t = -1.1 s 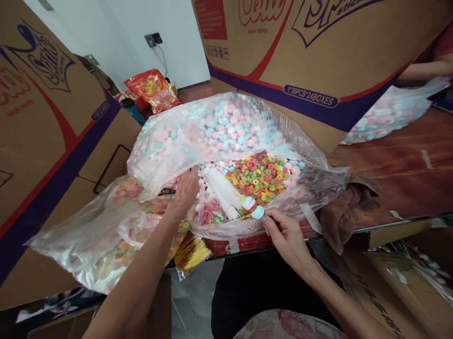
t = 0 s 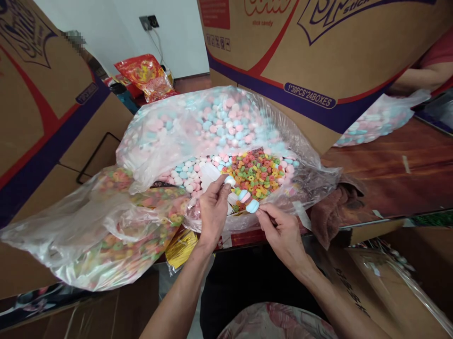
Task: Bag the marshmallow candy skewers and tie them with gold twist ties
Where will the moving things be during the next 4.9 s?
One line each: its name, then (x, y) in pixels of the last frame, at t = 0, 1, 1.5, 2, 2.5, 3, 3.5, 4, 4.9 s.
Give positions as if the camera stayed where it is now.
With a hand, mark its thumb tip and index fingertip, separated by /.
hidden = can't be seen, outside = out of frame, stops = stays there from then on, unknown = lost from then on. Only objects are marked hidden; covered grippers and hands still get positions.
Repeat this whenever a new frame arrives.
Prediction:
marshmallow candy skewer: (248, 202) (247, 193) (339, 163) (361, 164) stops
pale blue and white marshmallow: (230, 181) (241, 181) (328, 148) (346, 155) stops
white skewer stick: hidden hidden hidden hidden hidden (256, 169) (234, 200) (233, 205) (219, 184)
left hand: (231, 183)/(229, 173) (239, 185)/(239, 176) (246, 182)/(242, 172) (187, 183)/(187, 177) (198, 178)/(199, 173) (228, 166)/(235, 165) (202, 165)/(205, 162) (189, 166)/(187, 164) (197, 165)/(197, 166)
right hand: (258, 211)/(257, 219) (254, 200)/(255, 211) (347, 175)/(339, 177) (300, 176)/(290, 176) (221, 184)/(221, 184) (258, 182)/(260, 192) (243, 206)/(239, 212) (242, 211)/(240, 218) (218, 186)/(214, 185)

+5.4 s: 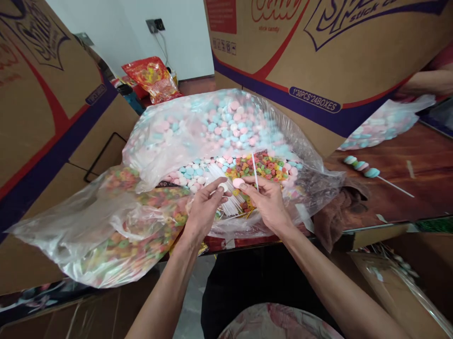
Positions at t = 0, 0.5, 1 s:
white skewer stick: (255, 172) (255, 178) (236, 191)
pink round marshmallow: (239, 183) (236, 192) (222, 192)
right hand: (240, 184)/(237, 183) (240, 192)/(240, 192) (249, 204)/(236, 197)

